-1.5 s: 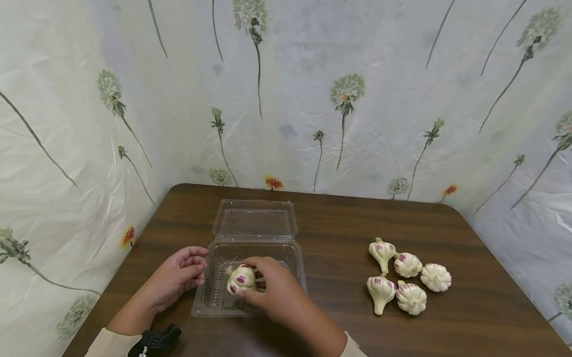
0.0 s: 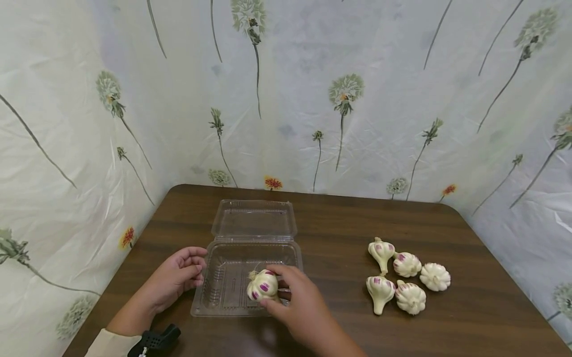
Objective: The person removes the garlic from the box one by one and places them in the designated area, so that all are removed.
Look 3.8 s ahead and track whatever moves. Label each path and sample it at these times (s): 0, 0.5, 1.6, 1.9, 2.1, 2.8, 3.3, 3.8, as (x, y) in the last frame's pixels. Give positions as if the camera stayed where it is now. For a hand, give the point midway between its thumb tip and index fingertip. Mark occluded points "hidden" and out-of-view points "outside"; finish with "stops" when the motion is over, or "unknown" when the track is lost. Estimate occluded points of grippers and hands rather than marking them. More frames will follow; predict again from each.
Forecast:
white garlic bulb with purple marks: (263, 286) (282, 279) (343, 281) (363, 279) (372, 281) (414, 288) (433, 292) (449, 298)
right hand: (274, 280) (293, 275) (354, 277) (373, 274) (383, 276) (423, 281) (442, 284) (460, 288)

